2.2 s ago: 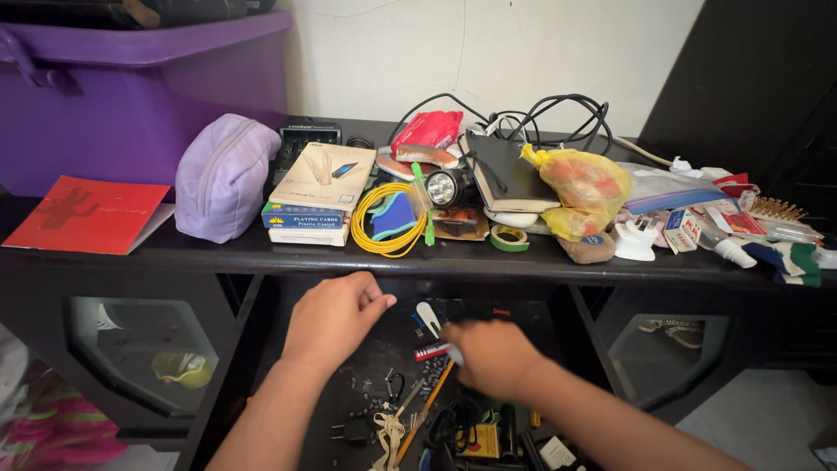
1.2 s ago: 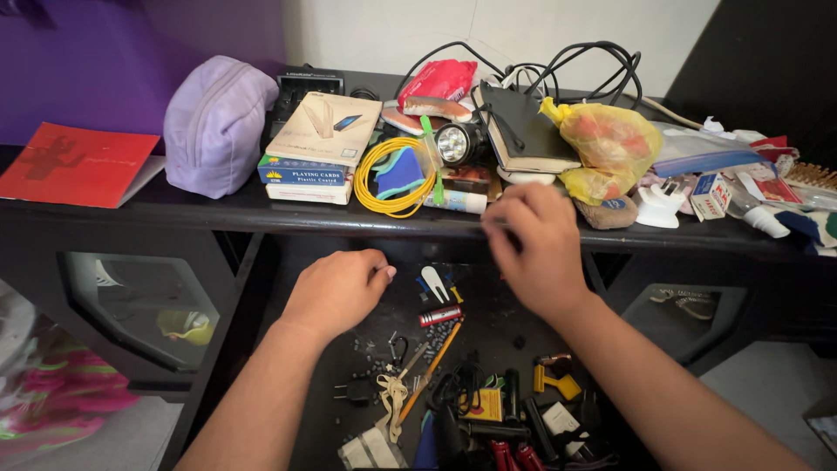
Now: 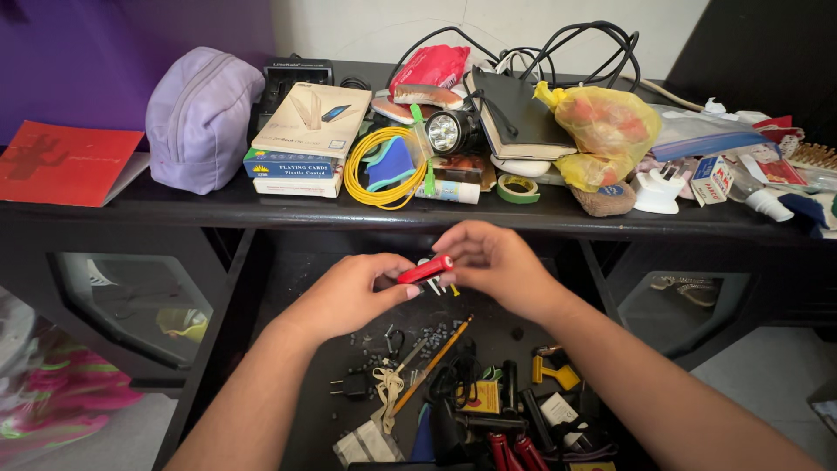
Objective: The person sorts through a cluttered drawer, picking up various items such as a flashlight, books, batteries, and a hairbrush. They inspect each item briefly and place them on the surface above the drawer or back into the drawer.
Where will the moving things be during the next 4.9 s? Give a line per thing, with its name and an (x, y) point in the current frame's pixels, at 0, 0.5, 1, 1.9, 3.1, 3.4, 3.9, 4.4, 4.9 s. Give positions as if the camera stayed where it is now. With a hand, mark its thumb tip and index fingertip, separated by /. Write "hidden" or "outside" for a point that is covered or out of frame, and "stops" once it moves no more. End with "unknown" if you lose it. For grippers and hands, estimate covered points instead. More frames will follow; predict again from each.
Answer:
red battery: (425, 270) (393, 243) (404, 250) (392, 250) (388, 273) (361, 241) (336, 232) (338, 242) (362, 250)
bunch of red batteries: (515, 453) (515, 453) (515, 453) hidden (423, 303) (392, 257) (362, 249) (366, 256) (389, 270)
left hand: (415, 296)/(419, 280) (394, 262)/(397, 273) (424, 270)/(407, 283) (425, 263)/(408, 276) (419, 256)/(435, 290) (397, 240)/(416, 243) (389, 253)/(386, 236) (384, 242)/(393, 241) (412, 275)/(427, 257)
right hand: (445, 276)/(442, 257) (500, 368)/(481, 363) (507, 435)/(491, 423) outside/(474, 434) (429, 292)/(430, 252) (448, 254)/(480, 227) unknown

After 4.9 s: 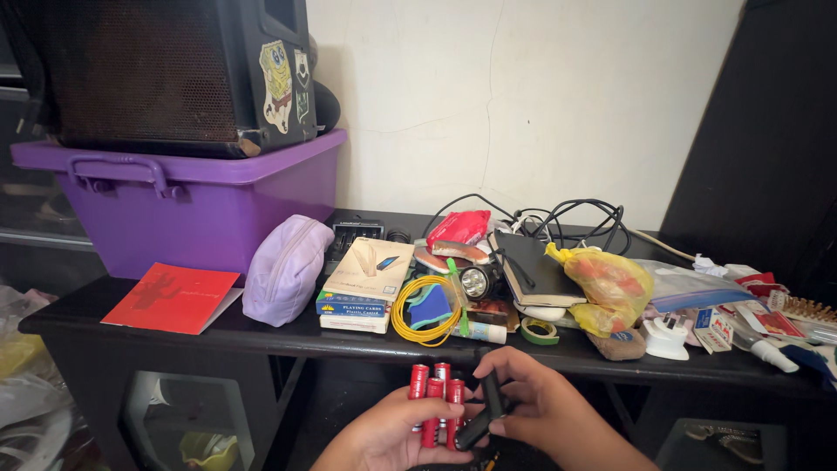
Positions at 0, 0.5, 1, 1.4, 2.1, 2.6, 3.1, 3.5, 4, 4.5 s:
red battery: (417, 385) (438, 401) (414, 384) (411, 384) (407, 386) (420, 391) (426, 399) (415, 395) (431, 418) (428, 432)
bunch of red batteries: (443, 404) (452, 417) (427, 404) (426, 409) (424, 405) (438, 398) (445, 395) (435, 391) (456, 412) (458, 430)
pair of black batteries: (485, 409) (480, 397) (447, 393) (448, 397) (446, 395) (461, 403) (470, 396) (462, 393) (484, 419) (488, 451)
left hand: (457, 409)/(467, 392) (477, 428)/(481, 418) (447, 393)/(456, 387) (452, 390)/(449, 387) (452, 405)/(456, 381) (465, 415)/(471, 408) (475, 423)/(472, 385) (473, 410)/(467, 378) (503, 449)/(490, 397) (482, 430)/(497, 425)
right hand: (494, 433)/(475, 375) (479, 420)/(481, 365) (465, 427)/(457, 360) (463, 443)/(454, 362) (470, 428)/(477, 359) (478, 435)/(460, 384) (470, 447)/(451, 403) (459, 439)/(445, 407) (463, 424)/(448, 403) (465, 417)/(447, 406)

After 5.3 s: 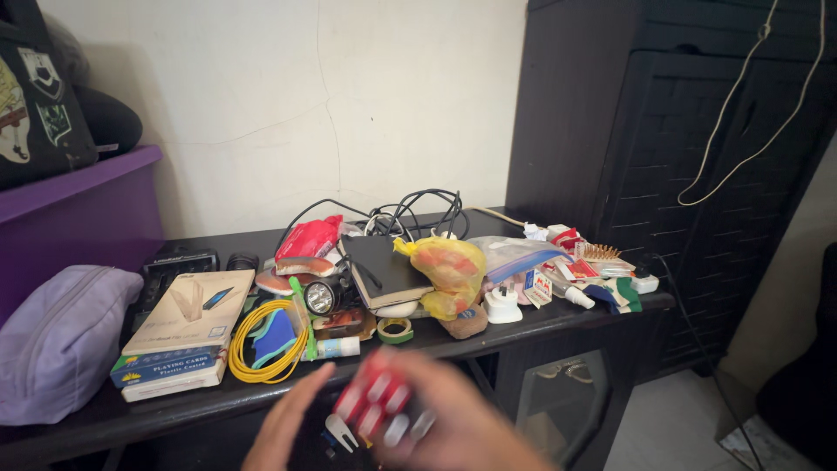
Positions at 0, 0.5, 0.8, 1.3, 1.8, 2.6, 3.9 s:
red battery: (358, 391) (511, 245) (498, 253) (487, 264) stops
bunch of red batteries: (383, 396) (518, 249) (503, 259) (499, 270) stops
pair of black batteries: (409, 428) (525, 257) (520, 264) (508, 281) stops
yellow matchbox: hidden hidden hidden hidden outside outside (358, 393)
coiled black cable: hidden hidden hidden hidden outside outside (390, 367)
left hand: (332, 452)/(323, 372) (327, 438)/(315, 372) (312, 447)/(314, 386) (314, 453)/(310, 399) outside/(331, 450) outside (273, 443)/(294, 403)
right hand: (388, 355)/(379, 369) (522, 224)/(523, 243) (498, 237)/(506, 247) (495, 220)/(504, 214) outside outside (398, 385)/(369, 391)

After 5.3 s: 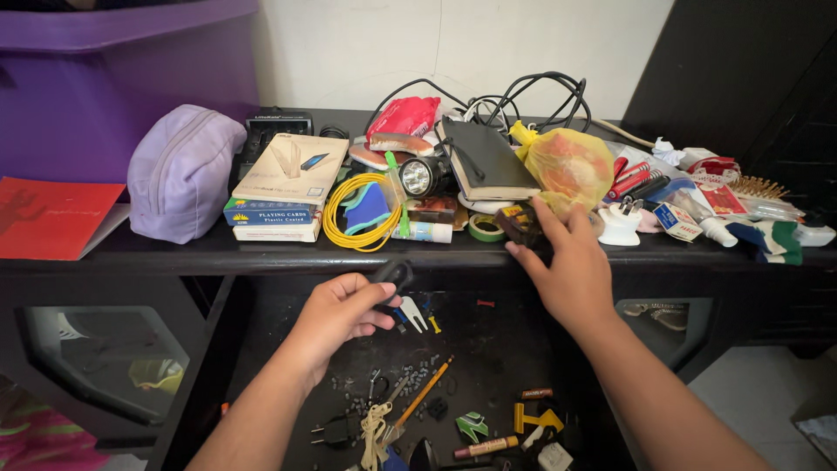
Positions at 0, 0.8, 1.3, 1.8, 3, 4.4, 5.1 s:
yellow matchbox: (519, 221) (524, 215) (518, 223) (546, 221) (526, 237) stops
small black oval device: (391, 276) (405, 288) (424, 319) (426, 327) (489, 225) hidden hidden
coiled black cable: (526, 237) (510, 277) (408, 286) (408, 286) (408, 286) (430, 285) (406, 286)
left hand: (387, 287)/(377, 305) (393, 292)/(409, 289) (419, 319)/(439, 312) (419, 323)/(433, 320) (425, 347)/(438, 326) (416, 323)/(422, 300) (419, 302)/(422, 298)
right hand: (512, 249)/(535, 200) (529, 236)/(525, 239) (519, 233)/(540, 214) (538, 235)/(559, 220) (490, 241)/(503, 216) (735, 188)/(735, 167) (424, 308)/(427, 280)

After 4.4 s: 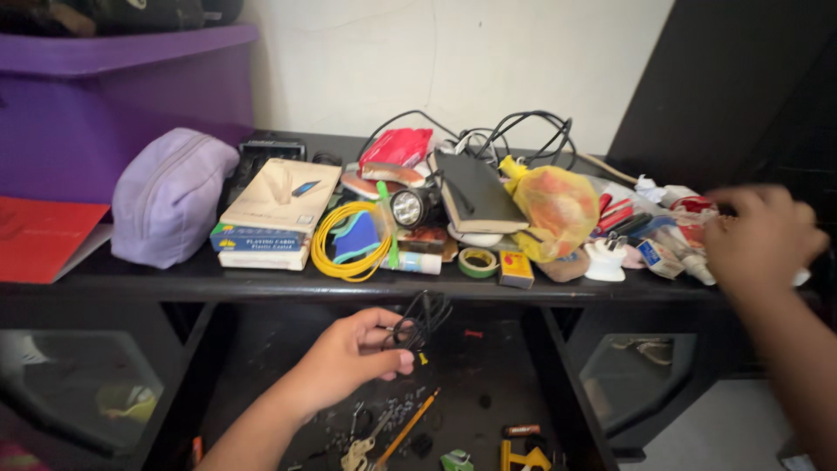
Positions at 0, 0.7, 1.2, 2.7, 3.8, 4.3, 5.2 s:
coiled black cable: (421, 321) (396, 321) (411, 217) (379, 174) stops
cream cord bundle: (357, 455) (357, 455) (357, 455) (399, 407) (424, 408) stops
dark flat plastic piece: hidden outside outside outside (416, 413) (552, 247) (706, 231)
left hand: (406, 357)/(412, 332) (410, 337)/(412, 331) (369, 297)/(376, 317) outside/(306, 440) (345, 440)/(342, 440) (376, 405)/(373, 404) (384, 416)/(374, 410)
right hand: (719, 227)/(718, 207) (414, 343)/(418, 313) (426, 247)/(423, 210) (412, 400)/(415, 391) (419, 416)/(409, 406) (573, 259)/(560, 251) (526, 378)/(516, 365)

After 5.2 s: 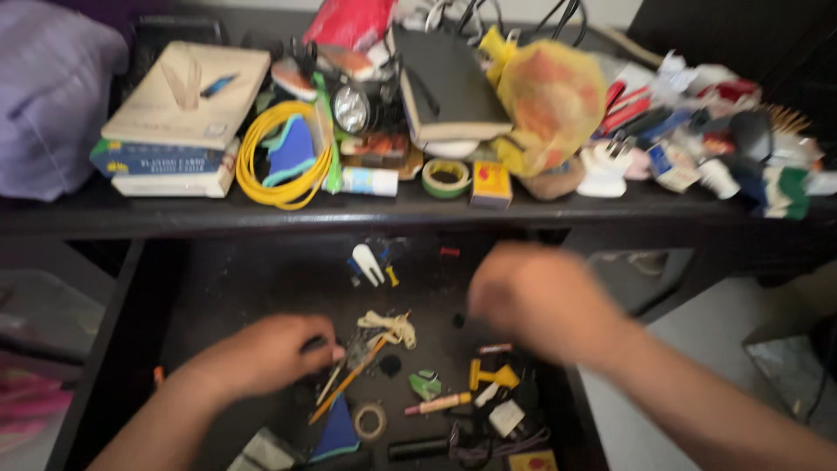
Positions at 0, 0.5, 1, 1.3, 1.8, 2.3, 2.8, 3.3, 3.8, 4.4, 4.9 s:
yellow lip balm tube: (438, 404) (432, 389) (407, 312) (403, 296) (405, 299) (406, 298) (407, 300) (411, 303) (414, 309) (417, 307) (464, 275)
left hand: (341, 355)/(334, 345) (356, 391)/(358, 369) (358, 345)/(365, 329) (345, 313)/(356, 305) (348, 315)/(361, 312) (348, 317)/(359, 313) (347, 316)/(357, 314) (346, 327)/(357, 301) (355, 314)/(353, 327) (357, 334)/(360, 306) (291, 256)/(307, 307)
right hand: (495, 316)/(486, 302) (453, 397)/(453, 378) (435, 331)/(435, 313) (434, 322)/(432, 299) (437, 321)/(435, 295) (437, 320)/(435, 294) (438, 323)/(436, 297) (437, 325)/(440, 295) (438, 334)/(440, 308) (446, 328)/(445, 306) (490, 298)/(487, 272)

